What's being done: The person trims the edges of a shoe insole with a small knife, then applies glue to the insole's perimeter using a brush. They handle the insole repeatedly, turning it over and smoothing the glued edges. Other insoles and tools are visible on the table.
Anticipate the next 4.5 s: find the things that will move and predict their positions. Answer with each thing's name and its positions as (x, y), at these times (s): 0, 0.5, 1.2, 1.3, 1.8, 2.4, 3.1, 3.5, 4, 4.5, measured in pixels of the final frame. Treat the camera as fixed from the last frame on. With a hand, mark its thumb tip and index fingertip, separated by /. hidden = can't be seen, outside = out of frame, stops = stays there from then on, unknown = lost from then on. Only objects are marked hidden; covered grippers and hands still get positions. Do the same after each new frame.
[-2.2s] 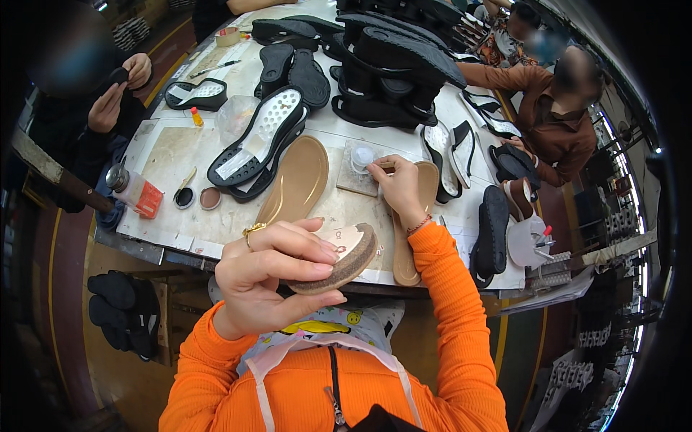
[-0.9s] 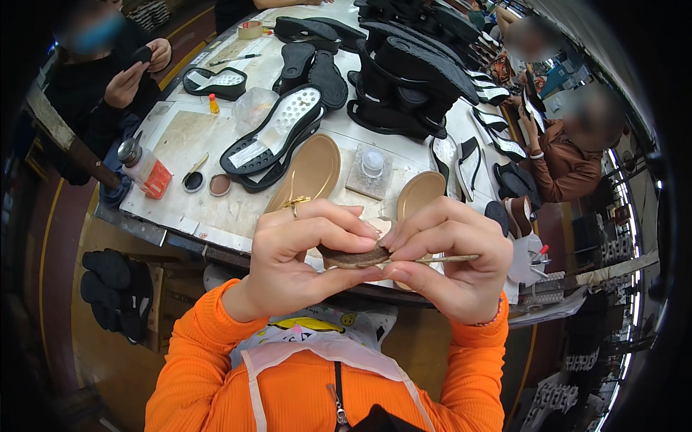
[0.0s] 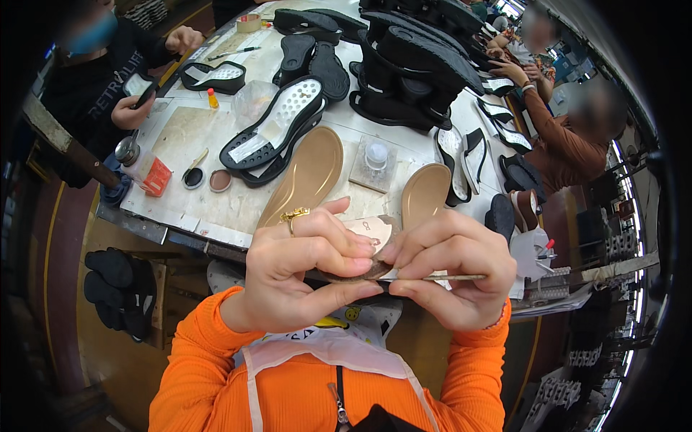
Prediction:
brown-edged insole with pale printed underside: (368, 243) (372, 250) (371, 244) (371, 245) (376, 245) (389, 241) (391, 245) (394, 247) (392, 244) (357, 245)
small knife with thin handle: (435, 278) (422, 177) (402, 186) (401, 187) (402, 187) (402, 187) (402, 188) (402, 188) (402, 187) (408, 169)
left hand: (370, 292)/(358, 276) (371, 301)/(360, 285) (374, 303)/(365, 285) (374, 305)/(366, 286) (379, 302)/(371, 283) (394, 294)/(387, 274) (391, 301)/(385, 286) (396, 303)/(387, 280) (393, 289)/(385, 267) (362, 265)/(353, 248)
right hand: (389, 286)/(406, 275) (415, 174)/(412, 174) (394, 183)/(392, 185) (393, 184)/(392, 185) (392, 184)/(391, 184) (392, 184)/(392, 185) (393, 184)/(391, 185) (393, 184)/(391, 185) (394, 182)/(392, 184) (398, 168)/(398, 168)

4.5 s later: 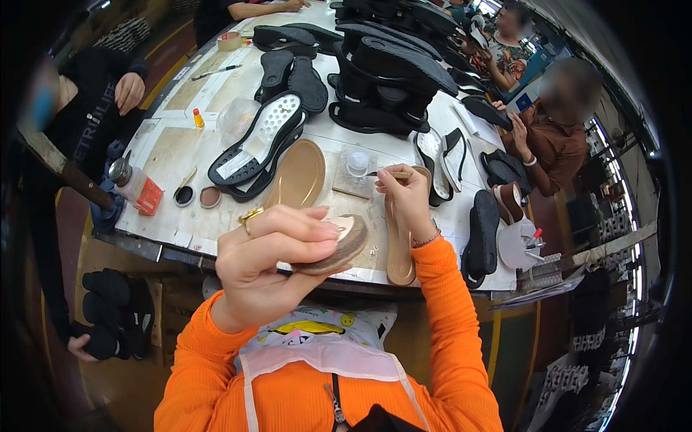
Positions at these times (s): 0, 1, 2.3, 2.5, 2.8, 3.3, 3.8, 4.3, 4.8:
brown-edged insole with pale printed underside: (338, 245) (309, 242) (348, 231) (347, 231) (347, 232) (349, 242) (349, 252) (366, 245) (380, 250)
small knife with thin handle: (389, 174) (372, 172) (417, 244) (419, 240) (424, 250) (464, 229) (384, 195) (381, 198) (379, 199)
left hand: (345, 265)/(335, 248) (312, 268)/(293, 245) (361, 263)/(352, 234) (357, 266)/(348, 241) (358, 276)/(347, 256) (359, 293)/(343, 274) (365, 311)/(351, 293) (382, 298)/(372, 280) (392, 305)/(384, 287)
right hand: (379, 173)/(379, 174) (361, 171)/(365, 171) (378, 255)/(387, 243) (380, 254)/(389, 243) (381, 264)/(391, 253) (420, 243)/(427, 235) (372, 193)/(372, 193) (371, 197)/(371, 199) (371, 197)/(371, 199)

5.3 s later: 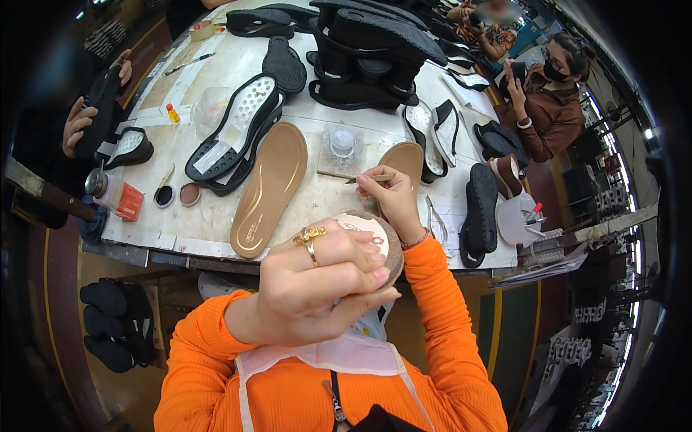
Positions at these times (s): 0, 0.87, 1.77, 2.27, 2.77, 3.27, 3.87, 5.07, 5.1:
brown-edged insole with pale printed underside: (370, 240) (363, 232) (349, 225) (311, 238) (319, 262) (296, 255) (274, 242) (299, 261) (299, 261)
small knife with thin handle: (370, 179) hidden (372, 178) (373, 176) (373, 175) (365, 146) (359, 148) (373, 278) (373, 278)
left hand: (391, 297)/(382, 281) (377, 280)/(363, 266) (361, 262)/(351, 248) (316, 249)/(299, 248) (310, 279)/(277, 284) (302, 295)/(279, 268) (271, 284)/(249, 257) (311, 284)/(297, 252) (311, 285)/(297, 254)

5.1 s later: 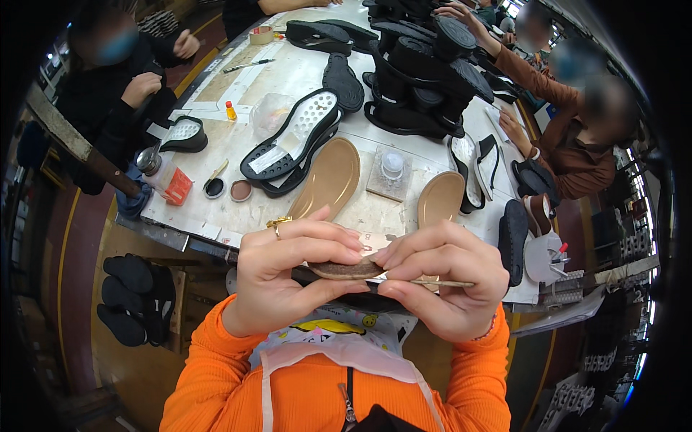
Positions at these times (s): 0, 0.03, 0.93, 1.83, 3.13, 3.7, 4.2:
brown-edged insole with pale printed underside: (357, 260) (357, 261) (363, 257) (376, 260) (377, 258) (373, 257) (363, 259)
small knife with thin handle: (422, 282) (422, 282) (435, 274) (418, 191) (417, 193) (417, 193) hidden
left hand: (360, 284)/(355, 253) (361, 285)/(355, 255) (359, 295)/(351, 278) (370, 306)/(365, 286) (372, 307)/(367, 286) (366, 305)/(360, 284) (359, 298)/(342, 278)
right hand: (382, 283)/(390, 270) (381, 284)/(390, 271) (396, 284)/(408, 276) (410, 189)/(409, 189) stops

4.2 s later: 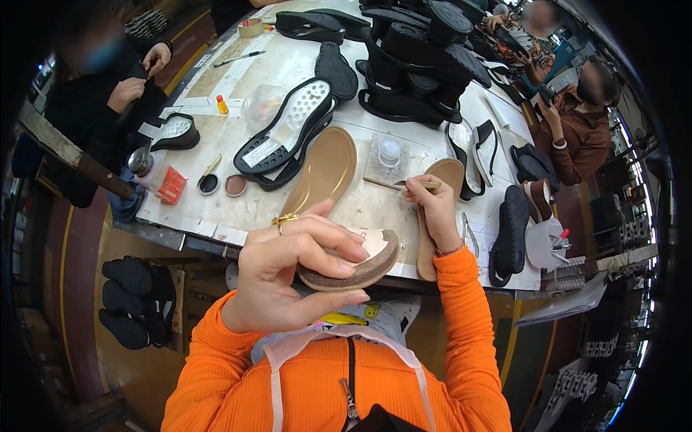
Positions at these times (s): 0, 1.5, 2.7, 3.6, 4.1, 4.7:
brown-edged insole with pale printed underside: (362, 257) (350, 246) (408, 229) (352, 242) (311, 208) (334, 223)
small knife with thin handle: hidden (417, 184) (415, 184) (431, 174) (409, 224) (444, 227)
left hand: (359, 297)/(341, 278) (352, 272)/(345, 254) (401, 245)/(413, 225) (358, 248)/(350, 233) (221, 226)/(214, 202) (222, 236)/(223, 203)

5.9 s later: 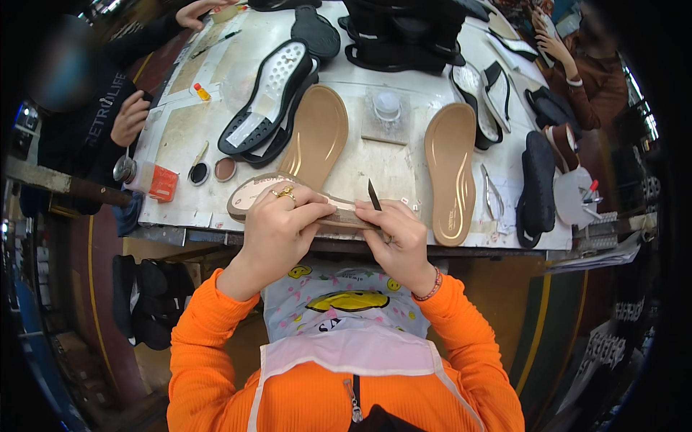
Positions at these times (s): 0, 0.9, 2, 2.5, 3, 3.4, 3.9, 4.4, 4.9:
small knife with thin handle: (377, 206) (372, 204) (410, 110) (405, 111) (418, 120) (380, 205) (375, 214) (379, 219) (377, 225)
left hand: (324, 219)/(328, 209) (332, 233)/(328, 213) (336, 223)/(334, 205) (335, 223)/(334, 206) (335, 221)/(334, 204) (337, 222)/(336, 202) (338, 221)/(335, 201) (330, 225)/(331, 203) (335, 230)/(331, 215)
right hand: (367, 227)/(362, 210) (361, 230)/(357, 210) (399, 111)/(400, 111) (394, 112)/(398, 110) (399, 125)/(398, 121) (363, 209)/(362, 204) (354, 215)/(359, 209) (357, 219)/(362, 212) (356, 226)/(362, 222)

